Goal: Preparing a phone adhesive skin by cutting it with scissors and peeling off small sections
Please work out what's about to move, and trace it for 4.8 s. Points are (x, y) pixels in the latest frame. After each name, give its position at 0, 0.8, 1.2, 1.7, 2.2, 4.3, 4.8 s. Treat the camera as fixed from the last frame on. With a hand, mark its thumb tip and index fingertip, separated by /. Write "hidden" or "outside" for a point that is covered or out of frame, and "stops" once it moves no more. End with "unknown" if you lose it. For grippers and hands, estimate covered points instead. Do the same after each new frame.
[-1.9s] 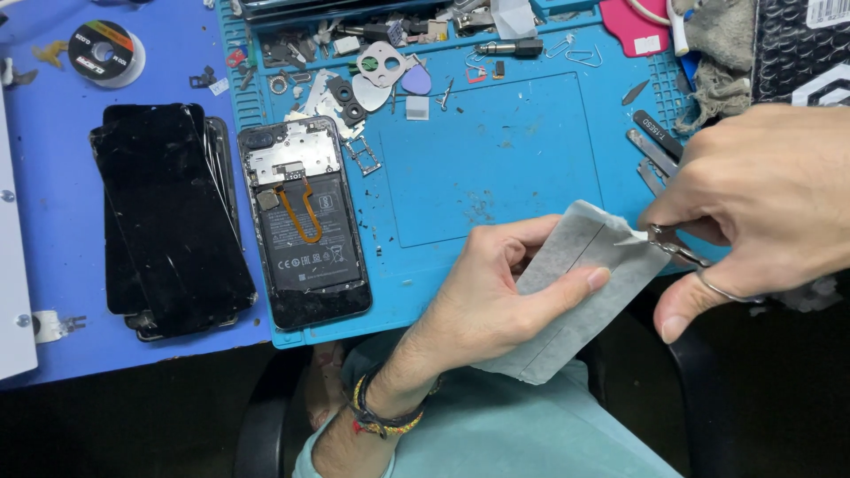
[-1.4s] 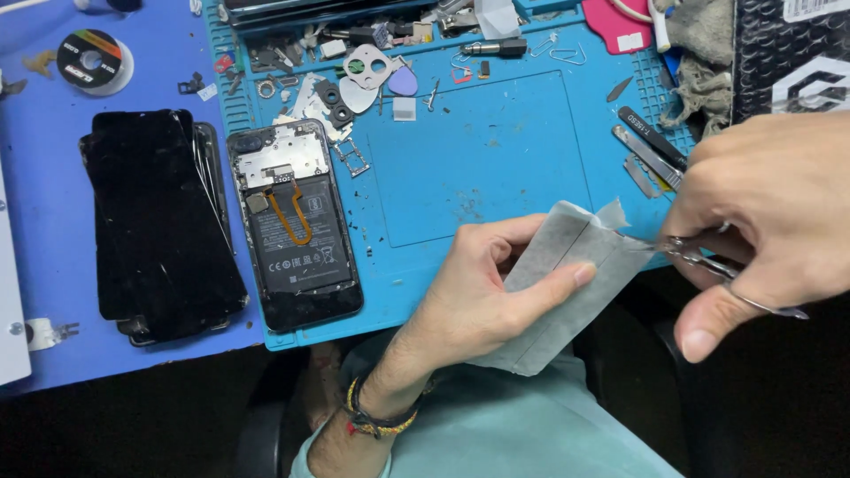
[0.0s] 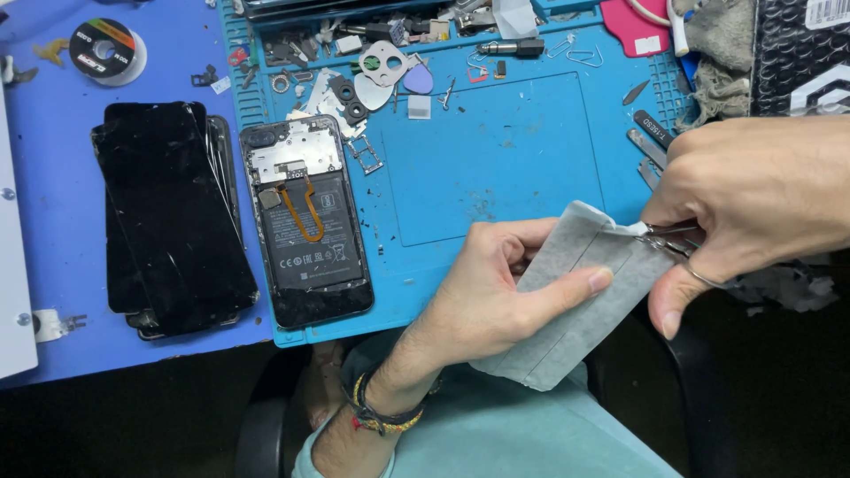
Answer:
phone-shaped panel covered in white adhesive strips: (574, 297) (578, 300) (572, 311) (558, 279) stops
small metal scissors: (676, 247) (705, 190) (636, 167) (724, 134) (626, 205) hidden hidden
left hand: (606, 277)/(606, 269) (607, 277)/(613, 260) (604, 282)/(607, 267) (567, 215)/(555, 162) (615, 225)/(589, 223) (580, 215)/(599, 182) (590, 232)/(524, 116)
right hand: (661, 337)/(727, 226) (639, 234)/(622, 218) (599, 189)/(577, 188) (644, 154)/(625, 160) (601, 235)/(602, 238) unknown

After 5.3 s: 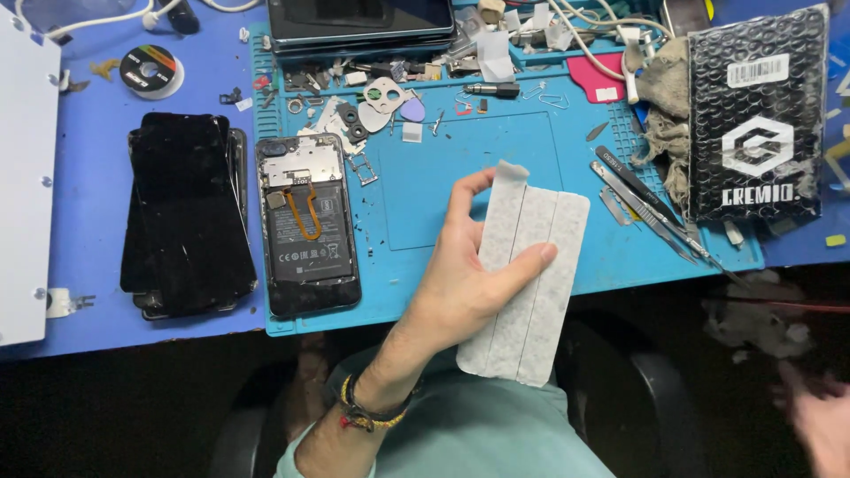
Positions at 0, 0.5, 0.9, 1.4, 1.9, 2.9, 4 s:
phone-shaped panel covered in white adhesive strips: (523, 283) (528, 289) (526, 294) (528, 298) (529, 284) (542, 279) (537, 283)
small metal scissors: hidden (720, 427) (662, 302) (634, 184) (606, 236) stops
left hand: (548, 250)/(509, 181) (538, 239)/(547, 216) (543, 244)/(560, 205) (538, 243)/(559, 202) (539, 228)/(556, 192) (549, 240)/(560, 216) (550, 246)/(561, 216)
right hand: (751, 367)/(777, 395) outside/(723, 400) (638, 354)/(629, 274) (633, 226)/(633, 156) (607, 280)/(639, 229) (601, 285)/(644, 228) (597, 285)/(636, 226)

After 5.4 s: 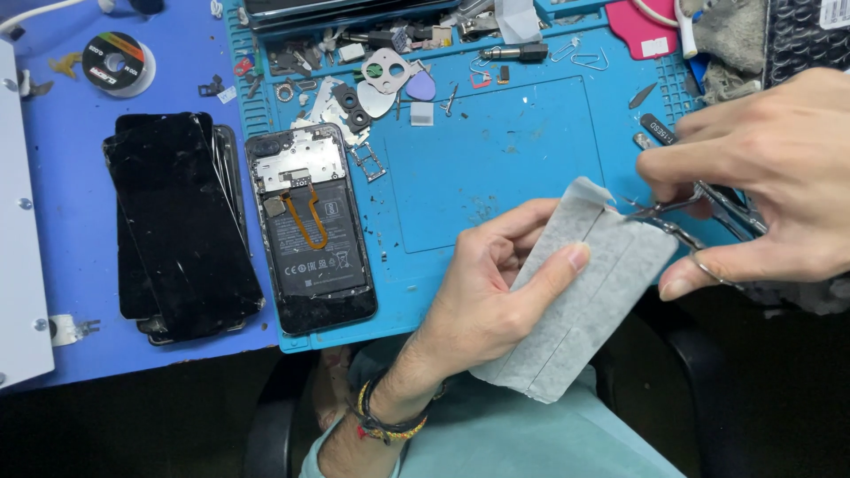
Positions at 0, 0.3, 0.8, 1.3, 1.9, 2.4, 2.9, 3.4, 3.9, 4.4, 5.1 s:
phone-shaped panel covered in white adhesive strips: (574, 296) (578, 300) (579, 302) (578, 303) (575, 306) (576, 319) (573, 317) (573, 325) (579, 327) (582, 339) (581, 348)
small metal scissors: (667, 220) (668, 234) (660, 234) (660, 232) (666, 232) (683, 239) (674, 240) (679, 233) (694, 238) (691, 245) (686, 250)
left hand: (588, 259)/(600, 217) (591, 259)/(604, 221) (595, 267)/(610, 230) (594, 269)/(610, 228) (595, 268)/(610, 226) (595, 277)/(615, 235) (598, 278)/(619, 241) (599, 280)/(622, 240) (605, 288)/(627, 257) (609, 305)/(635, 277) (609, 308)/(632, 292)
right hand: (662, 290)/(700, 211) (667, 309)/(708, 226) (662, 308)/(691, 224) (662, 305)/(691, 221) (671, 300)/(710, 224) (676, 306)/(702, 229) (671, 305)/(694, 231) (677, 298)/(703, 227) (694, 300)/(716, 243) (704, 317)/(724, 237) (696, 326)/(726, 237)

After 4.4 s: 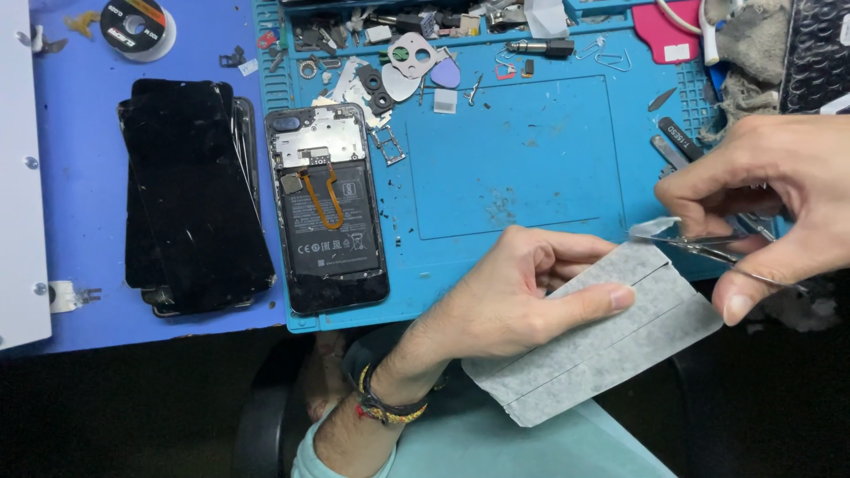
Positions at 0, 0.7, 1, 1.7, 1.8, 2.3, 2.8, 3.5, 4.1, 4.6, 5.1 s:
phone-shaped panel covered in white adhesive strips: (594, 333) (593, 342) (593, 342) (591, 339) (593, 338) (588, 338) (589, 340) (597, 324) (546, 223) stops
small metal scissors: (701, 248) (696, 253) (705, 247) (747, 242) (750, 248) (692, 265) (691, 265) (732, 211) (703, 254) (623, 359) (681, 150)
small white adhesive scrap: (653, 228) (646, 234) (651, 237) (696, 213) (696, 221) (638, 238) (639, 243) (681, 174) (670, 234) (641, 404) (500, 384)
left hand: (628, 299)/(652, 274) (629, 301)/(649, 288) (628, 301)/(652, 271) (627, 308)/(655, 279) (630, 308)/(657, 278) (632, 311)/(652, 289) (630, 312)/(653, 285) (627, 281)/(648, 242) (608, 273)/(520, 160) (629, 391)/(634, 397) (491, 383)/(517, 362)
right hand: (710, 319)/(734, 242) (703, 328)/(737, 242) (718, 320)/(756, 220) (747, 310)/(737, 251) (758, 320)/(741, 273) (703, 344)/(698, 281) (713, 339)/(704, 281) (716, 267)/(717, 193) (684, 309)/(700, 251) (641, 407)/(653, 337) (736, 206)/(661, 145)

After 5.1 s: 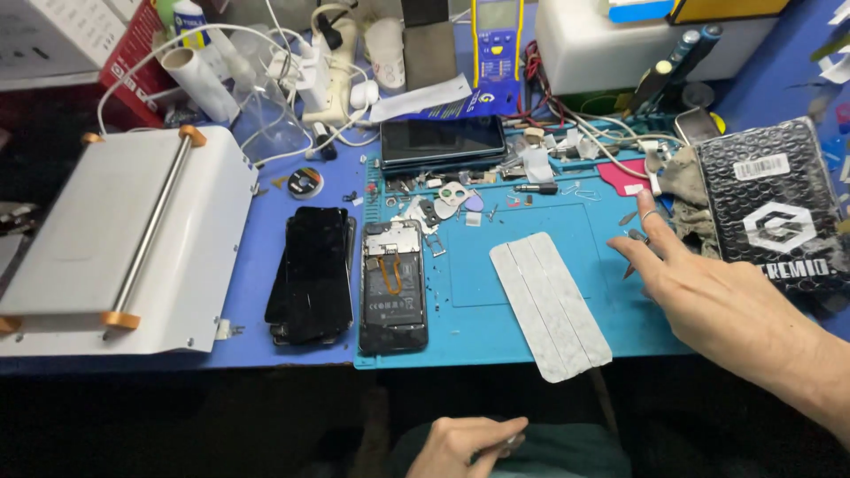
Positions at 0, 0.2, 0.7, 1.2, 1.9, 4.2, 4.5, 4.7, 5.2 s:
phone-shaped panel covered in white adhesive strips: (550, 307) (550, 307) (550, 307) (550, 307) (550, 307) (668, 219) (584, 301) (521, 323) (541, 308)
small metal scissors: (637, 248) (617, 264) stops
left hand: (507, 443)/(528, 419) (497, 411)/(515, 390) (477, 396)/(492, 389) (481, 392)/(496, 373) (475, 399)/(481, 399) (465, 404)/(471, 416) stops
right hand: (683, 285)/(619, 243) (670, 272)/(622, 227) unknown

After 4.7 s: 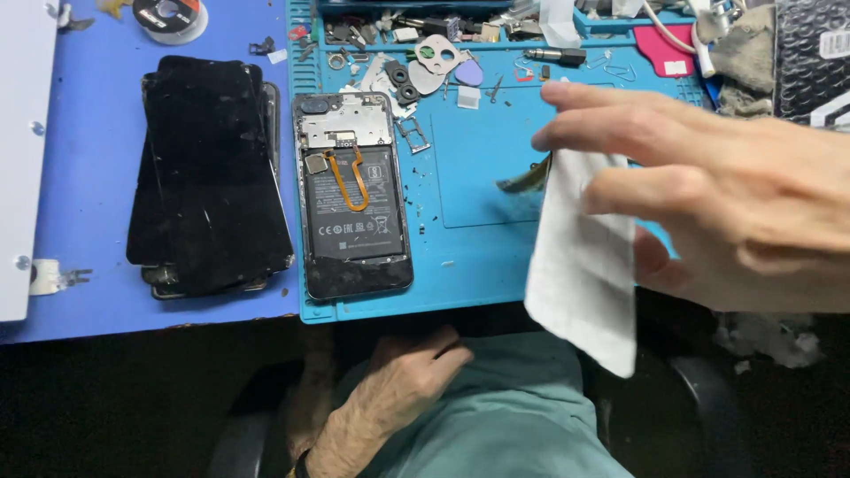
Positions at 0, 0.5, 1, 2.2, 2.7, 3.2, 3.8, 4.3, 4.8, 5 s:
phone-shaped panel covered in white adhesive strips: (584, 252) (571, 225) (560, 212) stops
pale pink plastic piece with camera holes: (437, 54) (437, 54) (437, 54) (660, 166) (690, 225) (653, 284) (651, 192) (667, 247) (614, 287) (611, 300)
right hand: (647, 212)/(600, 197) (599, 241)/(549, 211) (480, 89)/(475, 56) (676, 158)/(695, 183) (703, 232)/(726, 240) (685, 293)/(683, 299) (664, 188)/(688, 185) (682, 245)/(698, 239) (671, 305)/(638, 285) (666, 312)/(626, 295)

